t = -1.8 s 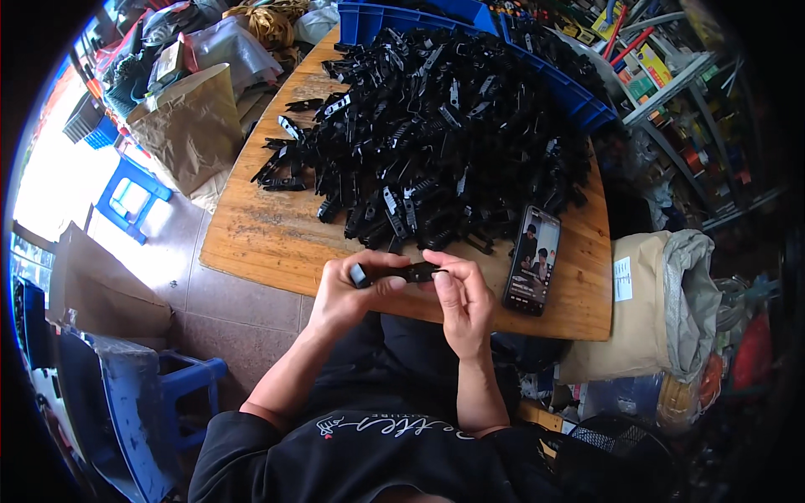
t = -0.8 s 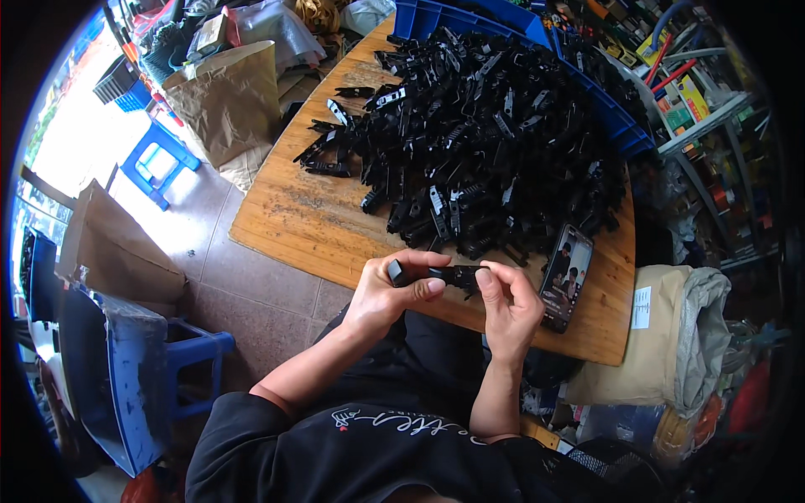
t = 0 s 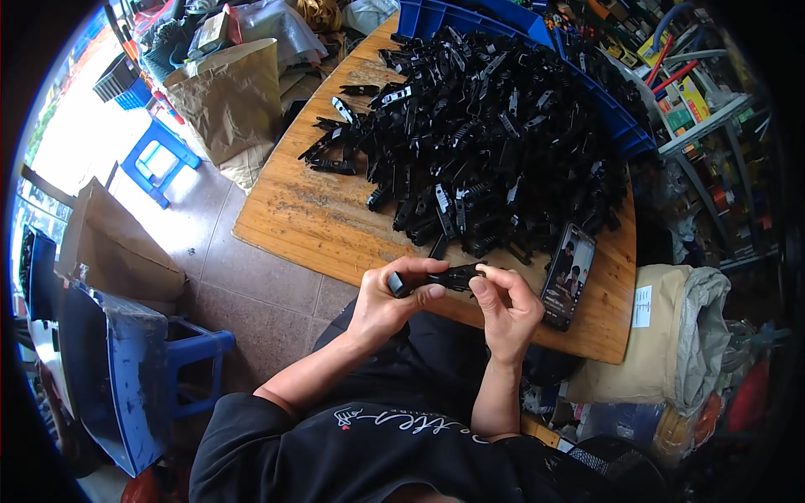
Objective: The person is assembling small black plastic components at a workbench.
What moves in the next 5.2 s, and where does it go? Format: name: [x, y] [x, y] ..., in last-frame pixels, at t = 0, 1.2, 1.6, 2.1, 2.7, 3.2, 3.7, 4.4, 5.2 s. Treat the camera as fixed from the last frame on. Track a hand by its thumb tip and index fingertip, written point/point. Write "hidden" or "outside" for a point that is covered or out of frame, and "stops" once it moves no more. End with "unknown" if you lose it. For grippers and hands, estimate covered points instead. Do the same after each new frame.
black angled plastic assembly: [421, 279] [413, 260] [425, 278] [425, 288] [388, 285] [432, 298] [434, 287] [429, 272] [427, 263]
black open-frame plastic lever: hidden [514, 260] [486, 291] [475, 300] hidden hidden hidden hidden hidden
small black slotted clip: hidden hidden hidden hidden hidden hidden [609, 231] [602, 265] [492, 269]
left hand: [442, 288]/[441, 264] [416, 273]/[421, 247] [434, 293]/[446, 266] [448, 303]/[452, 276] [388, 267]/[397, 271] [443, 314]/[436, 284] [438, 296]/[438, 279] [428, 283]/[431, 262] [434, 282]/[436, 254]
right hand: [474, 280]/[483, 269] [513, 271]/[521, 266] [475, 308]/[502, 277] [464, 315]/[488, 287] [462, 307]/[473, 275] [474, 316]/[487, 282] [610, 231]/[618, 218] [619, 262]/[617, 264] [511, 271]/[512, 263]

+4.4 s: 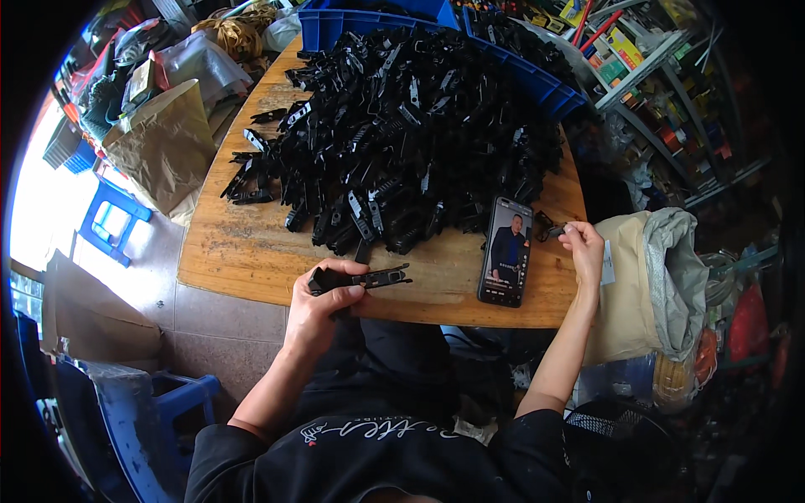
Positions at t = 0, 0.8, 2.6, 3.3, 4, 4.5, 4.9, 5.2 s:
black angled plastic assembly: [356, 279] [352, 271] [335, 288] [319, 77] hidden hidden hidden hidden
small black slotted clip: [551, 231] [417, 263] hidden hidden hidden hidden hidden hidden
small black slotted clip: hidden hidden hidden [544, 244] [581, 224] [410, 298] [412, 281] hidden
black oblong plastic housing: [237, 182] [237, 182] [237, 182] [240, 171] [244, 161] [255, 219] [384, 289] [385, 294]
left hand: [356, 290]/[358, 269] [361, 288]/[360, 260] [355, 295]/[343, 269] [303, 50]/[322, 55] [241, 173]/[238, 158] [258, 231]/[250, 206] [384, 305]/[389, 265] [383, 308]/[388, 269]
right hand: [569, 225]/[567, 227] [434, 262]/[436, 252] [364, 295]/[373, 260] [542, 243]/[549, 238] [575, 233]/[576, 227] [415, 314]/[427, 295] [420, 285]/[427, 272] [407, 289]/[415, 273]

